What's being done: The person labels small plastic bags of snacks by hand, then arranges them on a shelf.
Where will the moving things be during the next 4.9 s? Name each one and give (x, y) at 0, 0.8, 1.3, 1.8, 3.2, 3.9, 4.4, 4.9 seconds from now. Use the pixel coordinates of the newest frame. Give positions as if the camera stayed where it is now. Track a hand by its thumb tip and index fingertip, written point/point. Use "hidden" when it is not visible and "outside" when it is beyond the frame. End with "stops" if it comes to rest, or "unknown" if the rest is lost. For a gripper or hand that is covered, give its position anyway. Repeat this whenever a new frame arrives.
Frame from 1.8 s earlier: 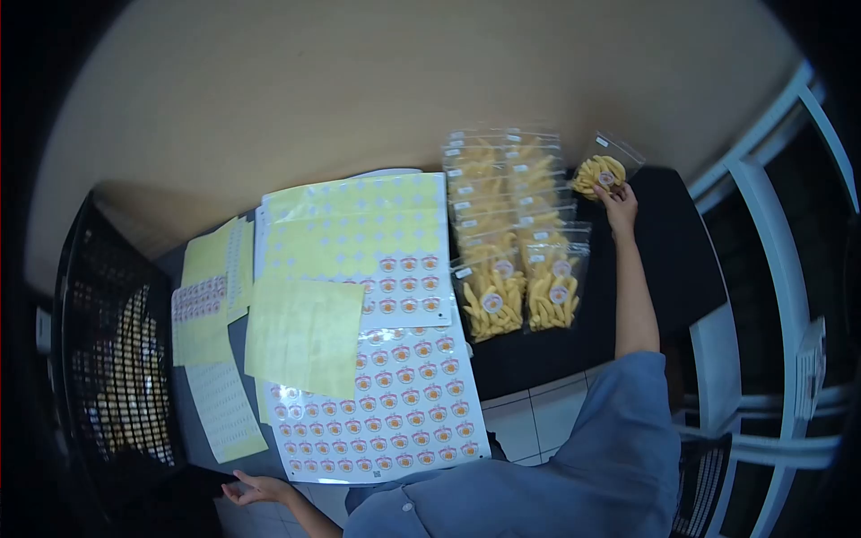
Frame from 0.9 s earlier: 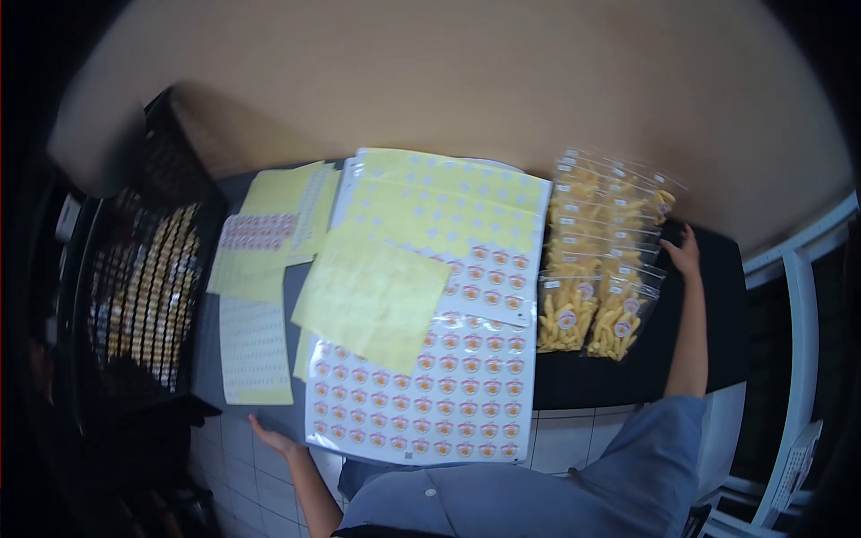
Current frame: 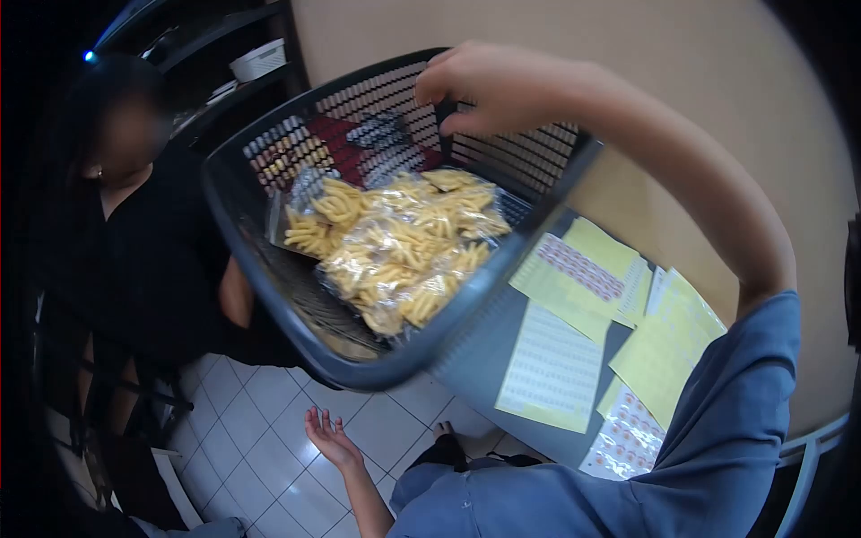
clear bag of yellow snack sticks: hidden hidden (402, 38) (652, 351) (639, 367) (606, 378) (615, 365) (626, 360)
left hand: (304, 426)/(309, 409) (285, 448)/(284, 442) (354, 439)/(376, 420) (607, 331)/(599, 285) (641, 355)/(629, 311) (611, 358)/(588, 319) (615, 340)/(594, 301) (628, 338)/(597, 292)
right hand: (451, 121)/(429, 99) (398, 258)/(376, 208) outside (666, 368)/(662, 307) (657, 354)/(657, 350) (620, 359)/(623, 356) (626, 344)/(631, 337) (647, 338)/(647, 337)

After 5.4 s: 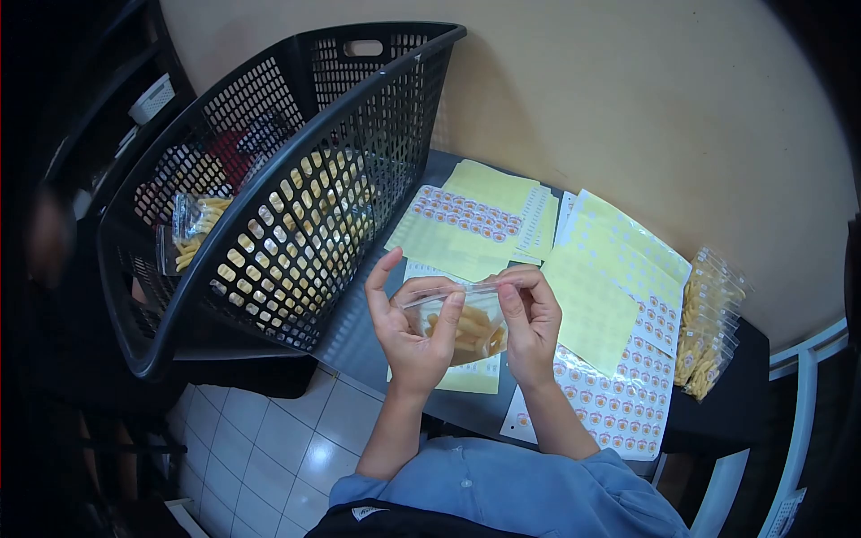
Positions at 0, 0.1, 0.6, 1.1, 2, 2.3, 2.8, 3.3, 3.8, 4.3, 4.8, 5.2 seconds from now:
clear bag of yellow snack sticks: (461, 324) (463, 330) (473, 312) (453, 318) (446, 307) (453, 315) (452, 320) (443, 314) (373, 330) (375, 321) (379, 309) (403, 305)
left hand: (459, 294)/(395, 250) (460, 298)/(398, 253) (432, 286)/(431, 284) (438, 294)/(433, 291) (446, 294)/(440, 290) (449, 293)/(446, 290) (442, 299)/(441, 295) (421, 300)/(427, 289) (352, 317)/(362, 308) (344, 303)/(362, 293) (352, 301)/(364, 286) (386, 298)/(389, 282)
right hand: (502, 288)/(498, 287) (502, 290)/(499, 292) (520, 287)/(512, 284) (473, 297)/(476, 294) (465, 293)/(466, 293) (469, 293)/(470, 293) (465, 300)/(467, 296) (453, 295)/(464, 297) (445, 336)/(444, 309) (413, 384)/(415, 360) (415, 382)/(416, 377) (442, 365)/(447, 364)

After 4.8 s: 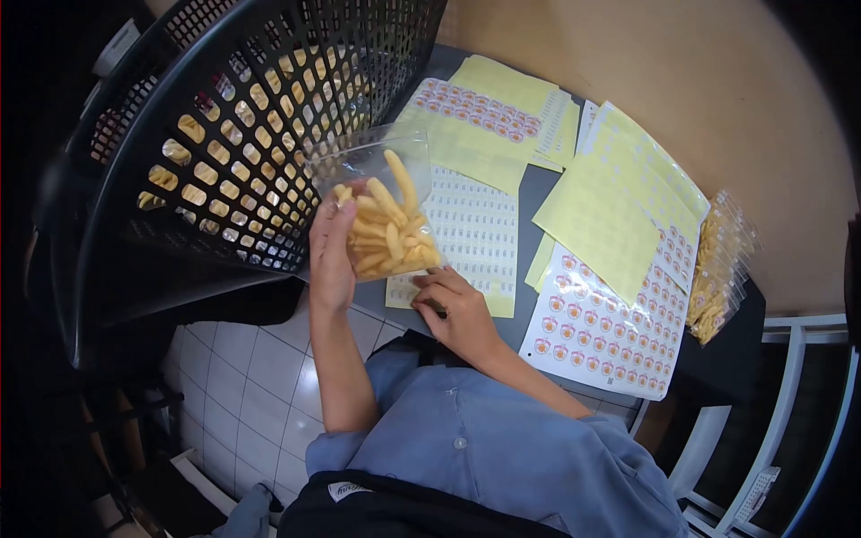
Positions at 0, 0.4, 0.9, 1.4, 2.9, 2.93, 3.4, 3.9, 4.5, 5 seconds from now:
clear bag of yellow snack sticks: (381, 213) (411, 207) (432, 191) (473, 215) (469, 247) (470, 247) (499, 264) (500, 264) (485, 152) (472, 155)
small white label: hidden (454, 280) (494, 268) (514, 215) (461, 193) (462, 194) (498, 208) (501, 222) hidden hidden
left hand: (346, 204)/(361, 184) (391, 198)/(393, 179) (401, 185)/(408, 163) (464, 215)/(457, 178) (475, 248)/(459, 192) (476, 249)/(459, 191) (499, 265)/(491, 208) (491, 217)/(494, 235) (463, 121)/(484, 122) (464, 126)/(472, 125)
right hand: (422, 303)/(423, 297) (460, 283)/(467, 282) (497, 275)/(508, 270) (527, 222)/(519, 210) (469, 199)/(493, 127) (470, 199)/(493, 127) (513, 201)/(530, 161) (522, 230)/(517, 184) (520, 139)/(521, 123) (518, 134)/(522, 128)

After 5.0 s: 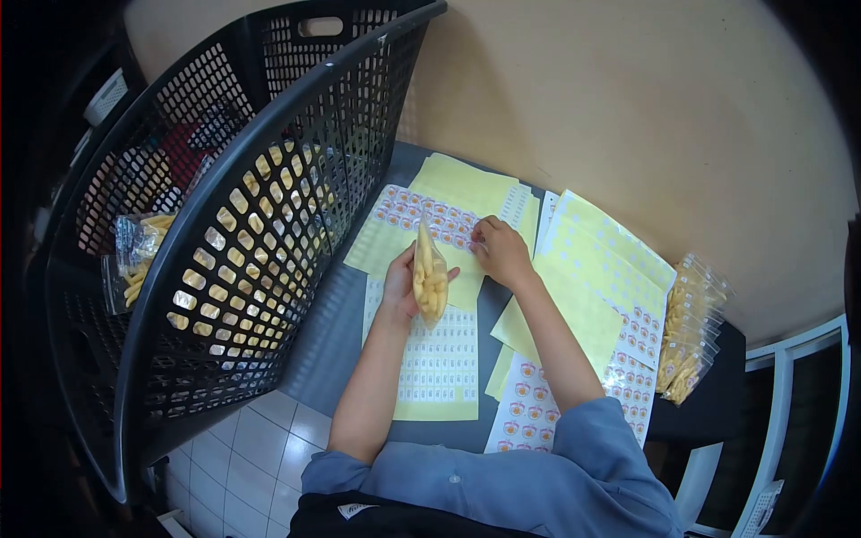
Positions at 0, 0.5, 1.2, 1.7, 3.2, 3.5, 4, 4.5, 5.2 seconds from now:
clear bag of yellow snack sticks: (429, 277) (427, 275) (461, 279) (455, 301) (445, 345) (455, 349) (575, 372) (614, 425) (652, 431)
small white label: hidden hidden hidden hidden (415, 273) (425, 279) (569, 314) (621, 393) (666, 400)
round pink logo sticker: (478, 239) (476, 237) (501, 218) hidden (446, 357) (458, 354) (568, 381) (605, 432) (643, 436)
left hand: (421, 248)/(428, 248) (418, 247)/(422, 244) (420, 235)/(439, 236) (399, 242)/(422, 243) (453, 365)/(427, 310) (461, 366)/(434, 310) (554, 379)/(550, 329) (598, 431)/(600, 403) (638, 414)/(635, 410)
right hand: (475, 246)/(479, 239) (483, 251)/(480, 249) (505, 225)/(509, 222) (468, 304)/(536, 235) (471, 345)/(460, 324) (473, 357)/(475, 347) (564, 397)/(580, 371) (603, 426)/(616, 414) (634, 447)/(655, 418)

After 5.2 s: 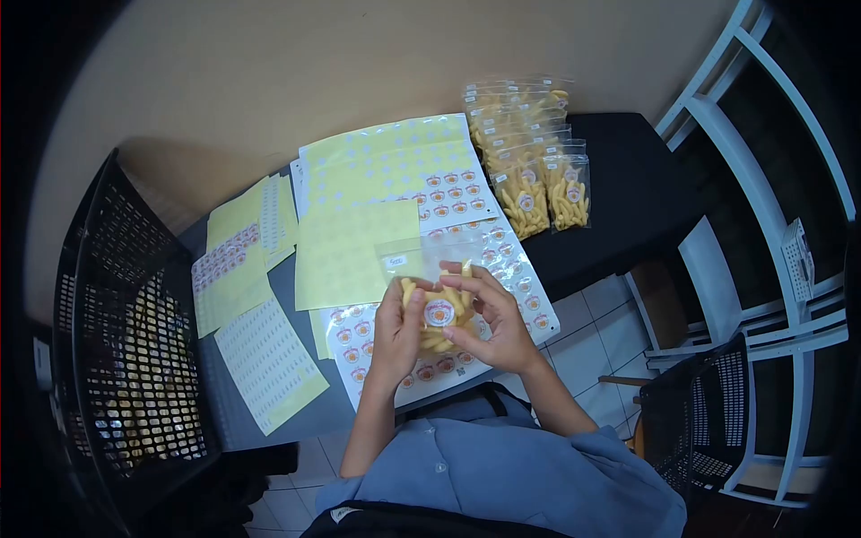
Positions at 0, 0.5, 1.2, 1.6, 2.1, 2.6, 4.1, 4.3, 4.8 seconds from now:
clear bag of yellow snack sticks: (436, 303) (485, 287) (594, 122) (562, 107) stops
small white label: (396, 262) (532, 140) (592, 94) (554, 88) stops
round pink logo sticker: (439, 313) (485, 307) (591, 128) (561, 115) stops
clear bag of yellow snack sticks: (570, 194) (570, 194) (570, 194) (570, 194) (570, 194) (567, 196) (642, 390) (645, 435) (664, 508)
left hand: (424, 291)/(428, 287) (475, 288)/(466, 270) (484, 224)/(482, 227) (458, 247)/(462, 249) (443, 280)/(449, 276) (541, 255)/(524, 242) (639, 411)/(650, 376) (644, 454)/(658, 424) (671, 492)/(676, 471)
right hand: (451, 329)/(444, 283) (492, 318)/(504, 281) (593, 131)/(598, 130) (562, 117)/(566, 112) (598, 141)/(592, 139) (573, 190)/(586, 171) (635, 434)/(649, 411) (636, 460)/(645, 443) (659, 518)/(664, 515)

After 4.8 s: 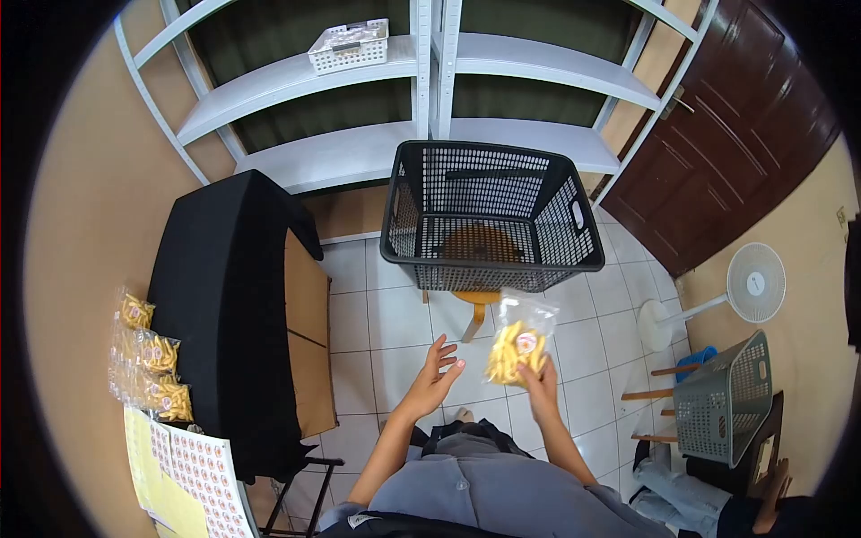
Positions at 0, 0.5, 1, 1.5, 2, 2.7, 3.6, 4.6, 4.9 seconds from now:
clear bag of yellow snack sticks: (521, 342) (511, 242) (487, 210) (393, 239) hidden hidden hidden hidden hidden
bunch of clear snack bags: (167, 399) (167, 399) (167, 399) (167, 399) (167, 399) (218, 250) hidden hidden (366, 184)
bunch of clear snack bags: hidden hidden hidden hidden (116, 380) (116, 380) (140, 382) (178, 226) (303, 172)
bunch of clear snack bags: (155, 352) (155, 352) (155, 352) (155, 352) (155, 352) (155, 352) (155, 352) (303, 171) (478, 207)
left hand: (460, 363)/(445, 337) (395, 284)/(370, 281) (406, 264)/(373, 260) (271, 372)/(254, 387) (149, 408)/(127, 406) (131, 385)/(115, 391) (140, 393)/(141, 394) (175, 227)/(179, 230) (293, 168)/(297, 168)
right hand: (516, 367)/(526, 350) (510, 248)/(512, 248) (487, 215)/(497, 213) (370, 206)/(375, 184) (144, 362)/(137, 343) (231, 239)/(232, 230) (181, 287)/(175, 270) (313, 168)/(316, 163) (482, 201)/(493, 199)

